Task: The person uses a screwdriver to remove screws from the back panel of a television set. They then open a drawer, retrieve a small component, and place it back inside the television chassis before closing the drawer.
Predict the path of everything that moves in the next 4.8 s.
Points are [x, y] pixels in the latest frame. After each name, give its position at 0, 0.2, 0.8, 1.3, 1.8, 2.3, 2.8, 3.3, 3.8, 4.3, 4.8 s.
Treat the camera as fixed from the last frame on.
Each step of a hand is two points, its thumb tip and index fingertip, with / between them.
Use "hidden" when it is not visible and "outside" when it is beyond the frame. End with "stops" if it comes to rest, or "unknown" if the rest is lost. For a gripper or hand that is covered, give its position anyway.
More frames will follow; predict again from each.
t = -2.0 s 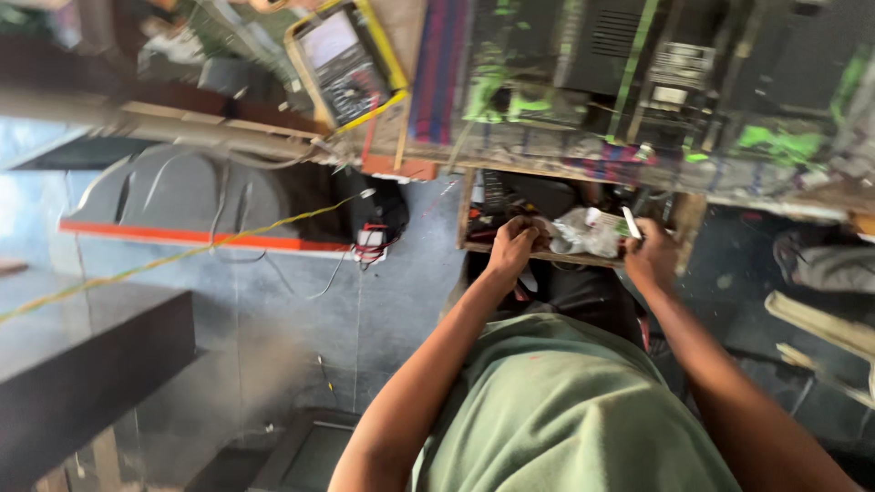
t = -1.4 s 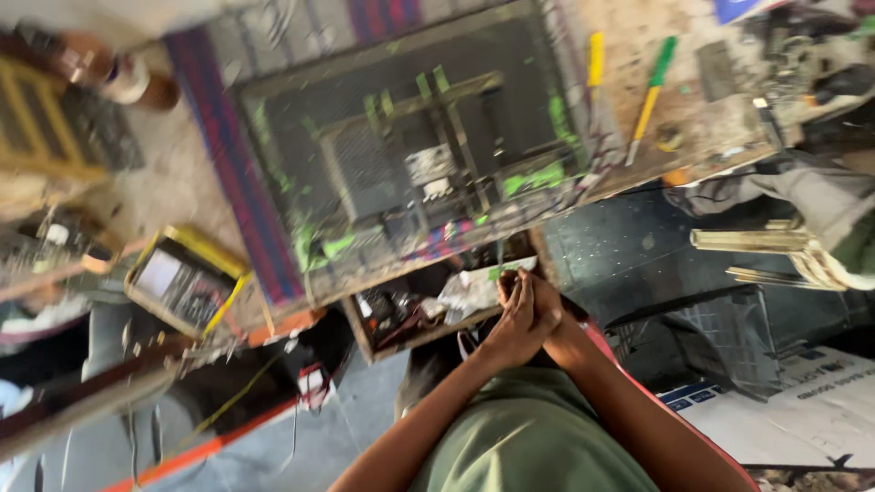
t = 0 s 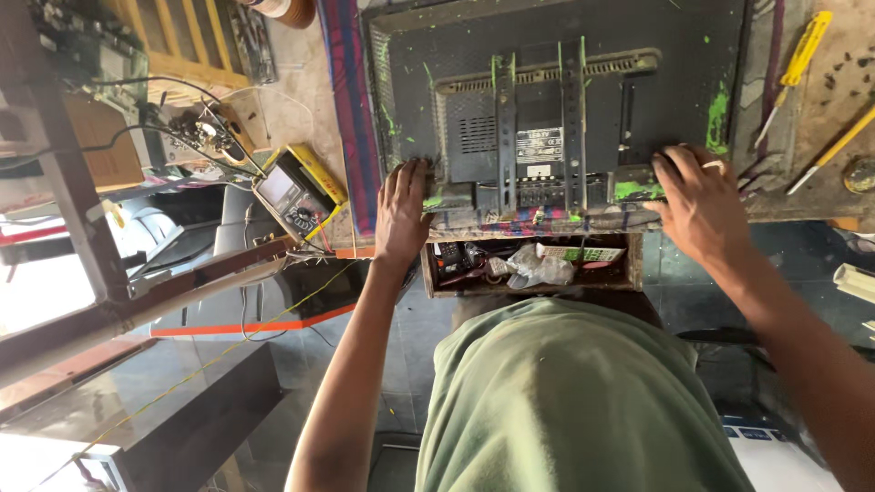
green-handled screwdriver: [850, 134] [850, 134] [850, 134] [850, 134] [850, 134] [850, 134] [850, 134] [850, 134] [781, 94] [387, 113] [173, 201]
left hand: [431, 217]/[423, 162] [429, 216]/[423, 167] [423, 216]/[426, 179] [422, 218]/[425, 185] [410, 224]/[418, 192] [398, 229]/[395, 189] [408, 231]/[416, 193] [415, 179]/[395, 154] [411, 180]/[398, 158] [414, 210]/[393, 174] [429, 218]/[390, 176]
right hand: [648, 207]/[657, 158] [652, 213]/[662, 165] [648, 219]/[660, 171] [648, 225]/[661, 175] [640, 229]/[651, 184] [644, 228]/[640, 179] [549, 215]/[540, 191] [756, 158]/[759, 156] [817, 110]/[836, 104] [583, 183]/[593, 165] [418, 228]/[411, 220]

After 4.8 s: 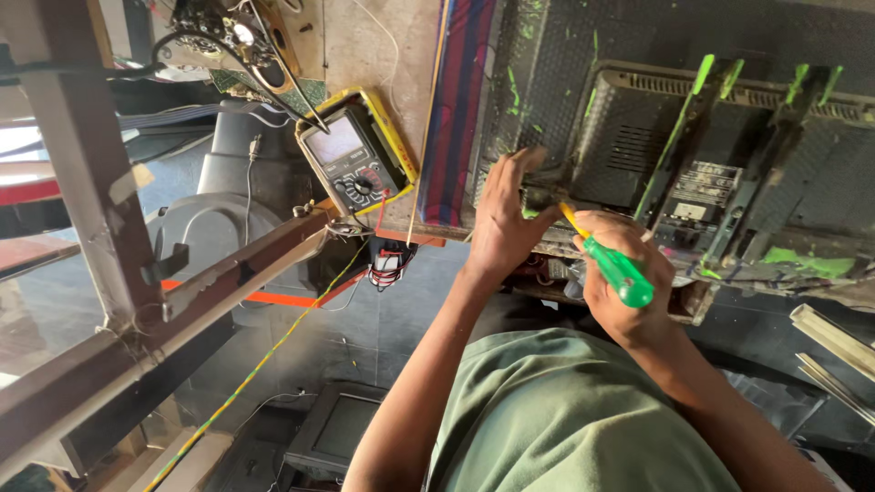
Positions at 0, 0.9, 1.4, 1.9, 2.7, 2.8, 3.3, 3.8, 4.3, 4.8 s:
green-handled screwdriver: [596, 251] [579, 240] [579, 254] [592, 258] [591, 264] [587, 266] [591, 264] [608, 273] [640, 323] [634, 270]
left hand: [562, 212]/[539, 150] [565, 225]/[566, 199] [557, 232]/[563, 195] [562, 231]/[558, 190] [565, 230]/[563, 190] [561, 227]/[563, 186] [565, 230]/[563, 183] [569, 229]/[570, 186] [565, 188]/[572, 175] [623, 234]/[617, 236]
right hand: [581, 235]/[593, 230] [581, 231]/[564, 214] [569, 237]/[575, 201] [570, 239]/[594, 212] [566, 250]/[579, 234] [563, 248]/[575, 238] [584, 246]/[579, 234] [582, 251]/[592, 237] [639, 335]/[636, 315] [639, 283]/[633, 263]

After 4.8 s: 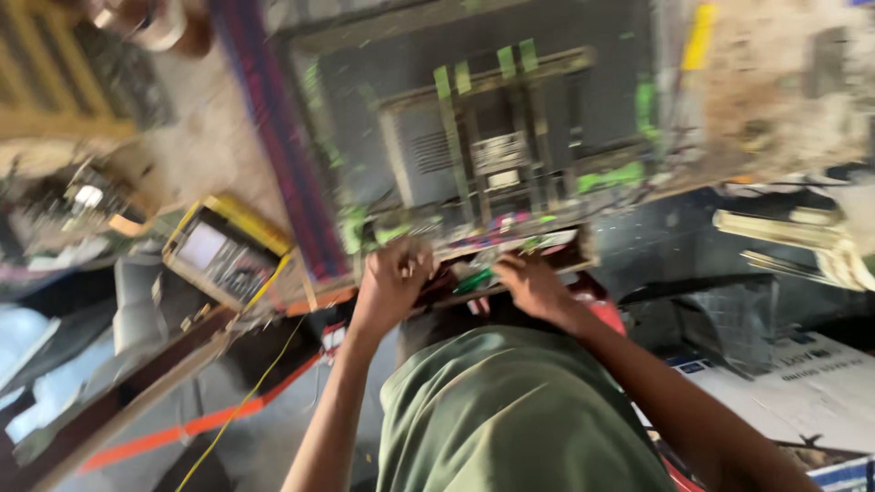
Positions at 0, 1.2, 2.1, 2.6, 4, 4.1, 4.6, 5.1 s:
green-handled screwdriver: [495, 273] [502, 250] stops
left hand: [427, 257]/[424, 260] [403, 204]/[390, 197] [395, 221]/[395, 182] [388, 216]/[392, 179] [394, 218]/[391, 177] [397, 218]/[395, 174] [395, 151]/[393, 142] [393, 154]/[396, 147]
right hand: [507, 282]/[494, 267] [737, 118]/[746, 112] [618, 189]/[625, 145] [616, 181]/[623, 140] [622, 183]/[631, 140] stops

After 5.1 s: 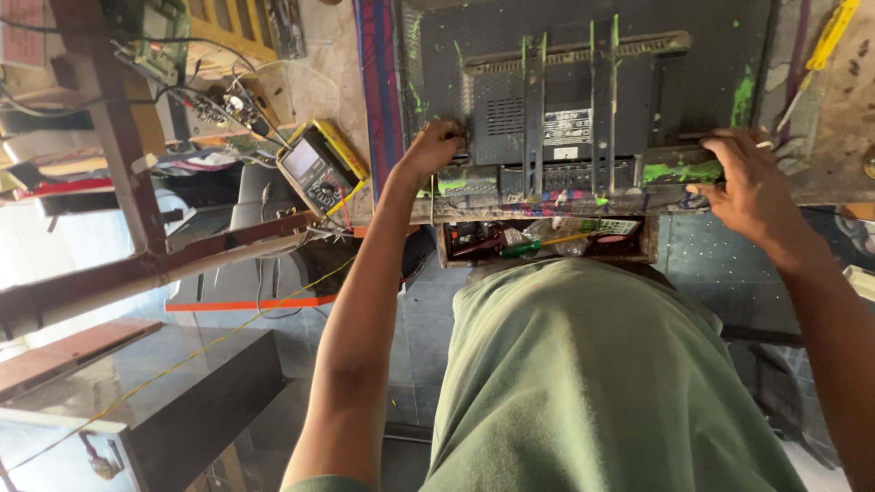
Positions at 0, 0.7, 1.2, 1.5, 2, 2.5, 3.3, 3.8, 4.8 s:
thin grey-green cable: [433, 201] [436, 197] [443, 197] [444, 200] [451, 198] [450, 206] [438, 199] [433, 207] [449, 225]
left hand: [461, 145]/[465, 139] [460, 143]/[466, 138] [476, 152]/[474, 136] [472, 152]/[469, 145] [476, 156]/[473, 151] [472, 154]/[478, 144] [468, 154]/[470, 155] [466, 153]/[467, 154] [475, 175]/[482, 150]
right hand: [690, 191]/[705, 143] [690, 190]/[706, 143] [702, 189]/[715, 143] [703, 190]/[710, 144] [705, 194]/[702, 145] [705, 193]/[701, 143] [696, 196]/[696, 146] [693, 205]/[700, 152] [677, 206]/[675, 163]

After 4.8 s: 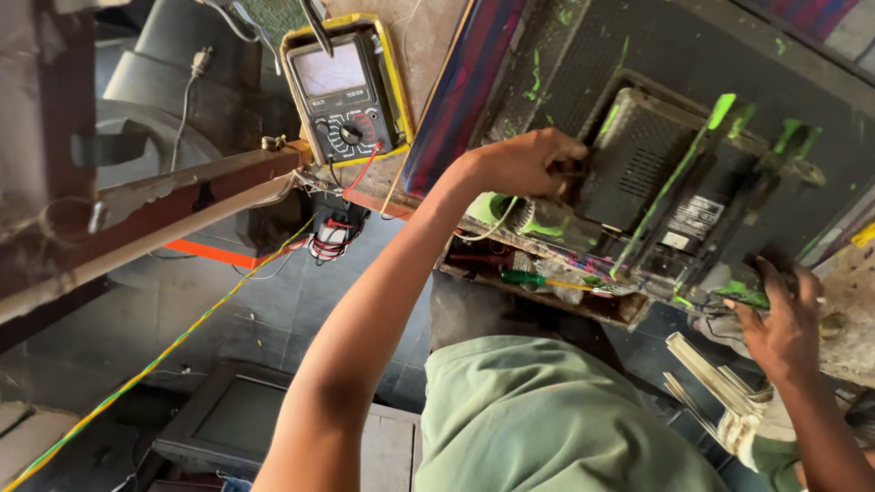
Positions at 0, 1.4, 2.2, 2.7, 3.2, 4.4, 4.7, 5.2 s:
green-stained TV speaker bar: [643, 260] [643, 260] [643, 260] [603, 184] [598, 182] [596, 191] [589, 195] [587, 192]
thin grey-green cable: [498, 223] [511, 196] [479, 188] [544, 144] [555, 139] [506, 149] [510, 154] [517, 159]
left hand: [563, 182]/[582, 151] [580, 148]/[587, 127] [534, 116]/[521, 91] [503, 168]/[464, 133] [506, 162]/[467, 132] [516, 175]/[497, 177] [525, 176]/[495, 170] [532, 172]/[494, 163]
right hand: [730, 301]/[760, 264] [780, 248]/[806, 206] [590, 118]/[589, 111] [575, 130]/[586, 119] [577, 131]/[595, 120] [569, 141]/[593, 132] [576, 145]/[586, 131] [587, 136]/[597, 128]

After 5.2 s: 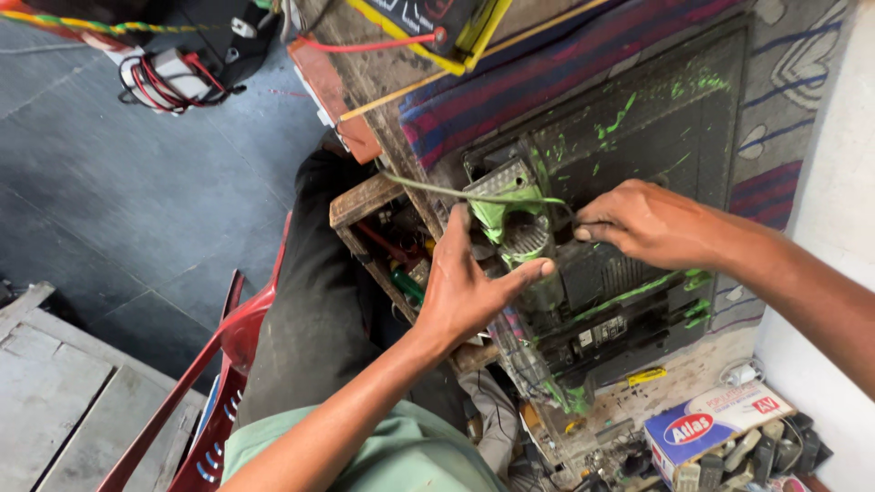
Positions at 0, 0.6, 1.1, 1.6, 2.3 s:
green-stained TV speaker bar: [537, 287] [555, 297] [577, 327] stops
thin grey-green cable: [485, 198] [456, 182] hidden hidden hidden
left hand: [551, 267]/[494, 209] [603, 240]/[605, 221] [603, 193]/[600, 173] [587, 208]/[586, 193] [618, 234]/[592, 206]
right hand: [580, 238]/[582, 230] [596, 220]/[605, 207] [614, 217]/[617, 203] [642, 223]/[633, 214] [652, 231]/[625, 217]

